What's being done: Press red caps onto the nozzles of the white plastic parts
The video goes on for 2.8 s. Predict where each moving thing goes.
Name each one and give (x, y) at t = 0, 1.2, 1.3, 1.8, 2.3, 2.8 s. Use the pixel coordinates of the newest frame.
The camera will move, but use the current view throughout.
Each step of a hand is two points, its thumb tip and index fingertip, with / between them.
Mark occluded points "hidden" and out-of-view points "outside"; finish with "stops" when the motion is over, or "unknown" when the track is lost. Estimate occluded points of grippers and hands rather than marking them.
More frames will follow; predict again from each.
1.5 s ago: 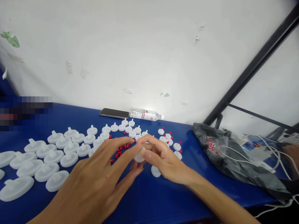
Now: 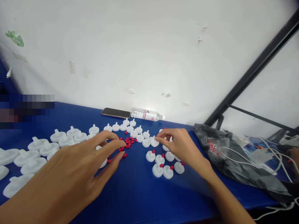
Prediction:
white plastic nozzle part: hidden (113, 152) (115, 153) (121, 157) (122, 159) (126, 161)
left hand: (111, 153)/(119, 147) (109, 149)/(115, 142) (111, 152)/(114, 148) (110, 156)/(124, 153) (112, 156)/(123, 158) (122, 155)/(129, 156)
right hand: (158, 139)/(156, 142) (134, 160)/(130, 164) (133, 158)/(129, 160) (133, 158)/(130, 150) (133, 159)/(129, 159) (134, 157)/(133, 152)

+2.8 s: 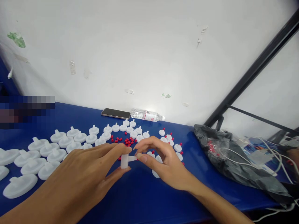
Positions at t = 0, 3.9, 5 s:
right hand: (134, 158)/(132, 153) (117, 161)/(120, 164) (119, 184)/(128, 166)

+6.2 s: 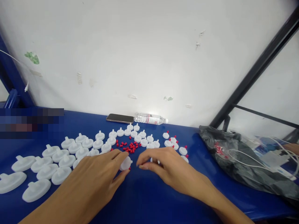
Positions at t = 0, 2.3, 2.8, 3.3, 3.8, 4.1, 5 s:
white plastic nozzle part: (156, 144) (156, 144) (155, 136) (146, 159) (146, 170) (142, 161) (144, 166)
small red cap: hidden (116, 170) (116, 172) (133, 161) (139, 167) (133, 160) (132, 163)
left hand: (121, 163)/(124, 166) (109, 170)/(112, 174) (111, 169)/(113, 174) (126, 159)/(135, 161) (132, 162)/(139, 170) (129, 159)/(132, 159) (116, 162)/(133, 170)
right hand: (140, 165)/(134, 169) (154, 140)/(151, 143) (156, 136)/(158, 139) (131, 166)/(138, 154) (128, 193)/(133, 156) (129, 181)/(134, 153) (133, 184)/(130, 159)

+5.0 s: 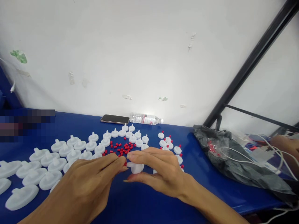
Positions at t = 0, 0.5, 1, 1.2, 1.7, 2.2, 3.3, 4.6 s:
white plastic nozzle part: (136, 167) (156, 133) (152, 143) stops
white plastic nozzle part: hidden (85, 176) (85, 176) (85, 176) (92, 176) (103, 177) (102, 173) hidden
white plastic nozzle part: (145, 147) (145, 147) (145, 147) (145, 147) (145, 148) (144, 140) (140, 157) (135, 165)
small red cap: (125, 164) (152, 131) (152, 139) hidden hidden hidden hidden (154, 141)
left hand: (108, 164)/(126, 171) (104, 156)/(110, 142) (87, 150)/(96, 142) (81, 160)/(90, 158) (82, 163)/(90, 172) (100, 169)/(104, 177) (124, 157)/(125, 156) (115, 173)/(128, 185)
right hand: (126, 185)/(122, 160) (149, 133)/(149, 134) (150, 141)/(149, 140) (151, 140)/(150, 138) (145, 144)/(145, 144) (147, 137)/(148, 139) (124, 174)/(130, 150) (126, 183)/(118, 157)

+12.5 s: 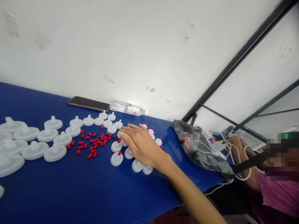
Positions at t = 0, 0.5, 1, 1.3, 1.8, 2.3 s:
white plastic nozzle part: (121, 134) (127, 130) (119, 134) (115, 139) (92, 160) (85, 157)
right hand: (118, 135)/(114, 137) (122, 132)/(120, 125) (117, 137)/(115, 128) (112, 144)/(108, 131) (98, 174)/(99, 137) (116, 140)/(108, 145)

